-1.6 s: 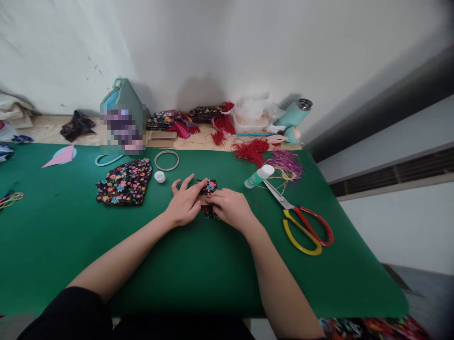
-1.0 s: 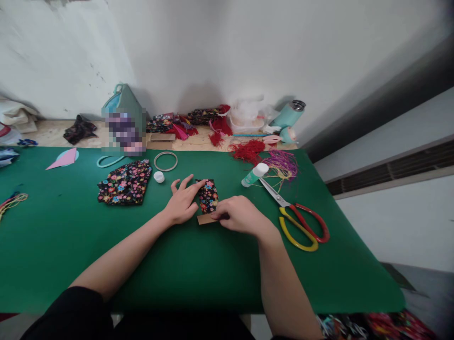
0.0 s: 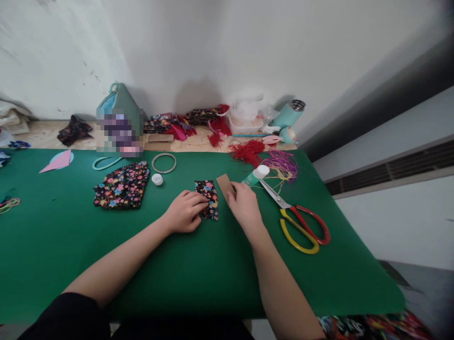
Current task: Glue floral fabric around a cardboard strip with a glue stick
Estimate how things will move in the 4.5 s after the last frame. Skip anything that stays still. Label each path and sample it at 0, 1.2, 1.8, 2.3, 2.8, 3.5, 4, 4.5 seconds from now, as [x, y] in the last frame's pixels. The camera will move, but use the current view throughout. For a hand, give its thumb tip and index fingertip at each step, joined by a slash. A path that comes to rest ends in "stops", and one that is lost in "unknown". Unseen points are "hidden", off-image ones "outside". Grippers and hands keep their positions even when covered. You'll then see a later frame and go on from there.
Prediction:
bare brown cardboard strip: [226, 188] [224, 186] [222, 187] [224, 188] [203, 198] [230, 185] [232, 190] [232, 190]
green and white glue stick: [256, 176] [256, 176] [256, 176] [256, 176] [256, 176] [256, 176] [256, 176] [258, 166]
left hand: [199, 215]/[210, 207] [197, 233]/[214, 215] [194, 230]/[215, 213] [194, 228]/[215, 207] [196, 230]/[209, 214] [196, 218]/[209, 211] [198, 207]/[209, 198] [199, 209]/[210, 201]
right hand: [231, 191]/[227, 183] [217, 191]/[217, 183] [216, 194]/[215, 184] [224, 192]/[223, 185] [215, 197]/[206, 193] [229, 185]/[230, 172] [234, 179]/[252, 165] [253, 168]/[251, 174]

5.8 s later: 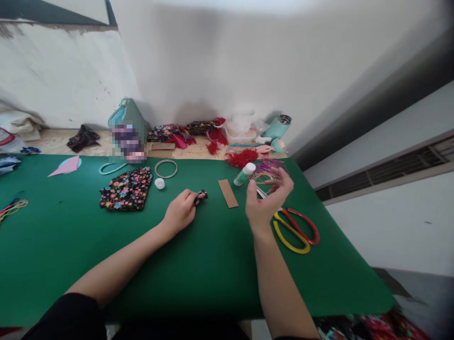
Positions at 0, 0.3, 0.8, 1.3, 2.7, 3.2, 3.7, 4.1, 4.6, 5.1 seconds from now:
small floral fabric piece with cardboard backing: [201, 197] [198, 205] [200, 204] [203, 206] [199, 205] [198, 205] [195, 208] [198, 209] stops
left hand: [192, 205]/[201, 198] [200, 199]/[199, 196] [203, 202]/[200, 197] [206, 207]/[203, 202] stops
right hand: [252, 181]/[278, 167] [207, 197]/[212, 186] [201, 204]/[199, 195] [208, 193]/[208, 197] [206, 201]/[207, 199] [205, 203]/[207, 203] [204, 203]/[206, 204] [212, 192]/[214, 191] [252, 177]/[285, 170] [240, 180]/[253, 174]

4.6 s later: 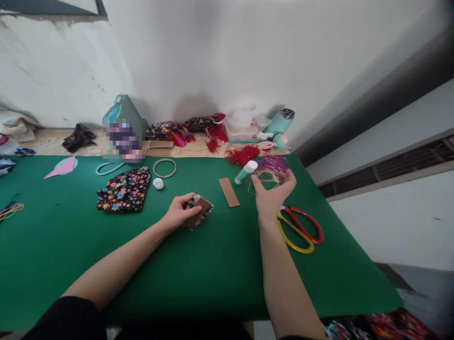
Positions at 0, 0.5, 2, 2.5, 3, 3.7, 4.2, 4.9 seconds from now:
green and white glue stick: [246, 172] [246, 173] [226, 189] [225, 188] stops
right hand: [253, 175]/[288, 167] [241, 178]/[255, 172] [227, 192]/[229, 170] [226, 192]/[227, 172] [226, 193]/[227, 174] stops

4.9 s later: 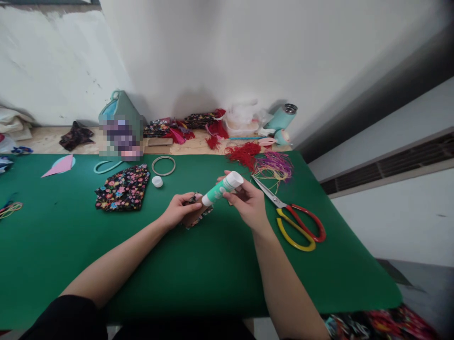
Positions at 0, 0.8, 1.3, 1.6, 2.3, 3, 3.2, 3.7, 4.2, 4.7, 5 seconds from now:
green and white glue stick: [222, 188] [226, 189] [222, 187] [227, 191] [221, 186] [225, 188] [228, 191] [226, 190] [226, 188] [252, 170] [256, 171]
right hand: [224, 194]/[225, 172] [226, 192]/[226, 172] [223, 190]/[224, 170] [226, 192]/[228, 174] [223, 191]/[225, 171] [224, 191]/[227, 173] [226, 193]/[228, 175] [224, 192]/[228, 174] [225, 190]/[229, 174] [262, 170]/[258, 173] [246, 173]/[256, 172]

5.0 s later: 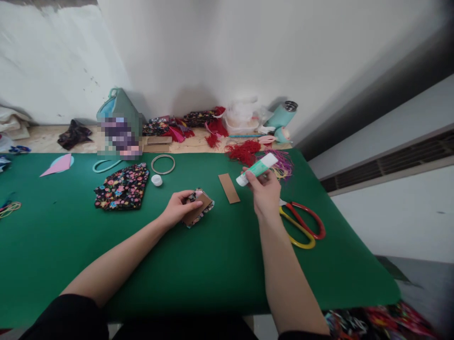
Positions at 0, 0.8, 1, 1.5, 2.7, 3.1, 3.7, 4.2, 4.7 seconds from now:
small floral fabric piece with cardboard backing: [199, 208] [199, 207] [200, 207] [201, 209] [194, 195] [195, 195] [199, 198] [197, 201] [195, 205]
green and white glue stick: [257, 169] [250, 174] stops
left hand: [204, 203]/[203, 199] [205, 205]/[202, 198] [204, 205]/[202, 199] [205, 208]/[202, 202] [198, 200]/[194, 198] [196, 197]/[194, 194] [204, 203]/[186, 176] [204, 203]/[201, 189] [198, 192]/[201, 189]
right hand: [247, 171]/[256, 170] [238, 178]/[251, 172] [236, 180]/[256, 168] [251, 183]/[266, 162] [214, 186]/[219, 180] [195, 205]/[196, 195] [202, 197]/[205, 193] [206, 195]/[201, 191] [203, 200]/[196, 193]

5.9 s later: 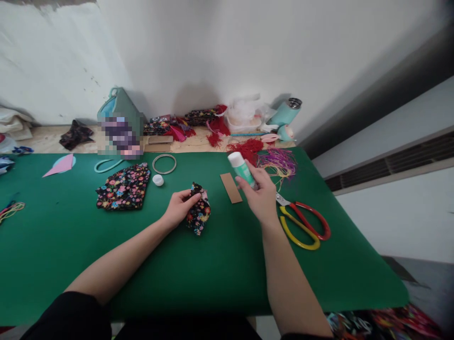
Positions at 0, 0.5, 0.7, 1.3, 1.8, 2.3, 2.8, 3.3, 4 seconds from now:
green and white glue stick: [243, 170] [231, 183] [221, 187] [216, 193] [217, 193] [215, 195] [217, 191] [219, 190] [229, 184]
right hand: [237, 176]/[241, 165] [226, 191]/[233, 174] [220, 196]/[220, 178] [217, 198]/[212, 186] [217, 199]/[213, 186] [219, 198]/[211, 186] [216, 199]/[215, 184] [217, 199]/[217, 183] [225, 181]/[230, 177]

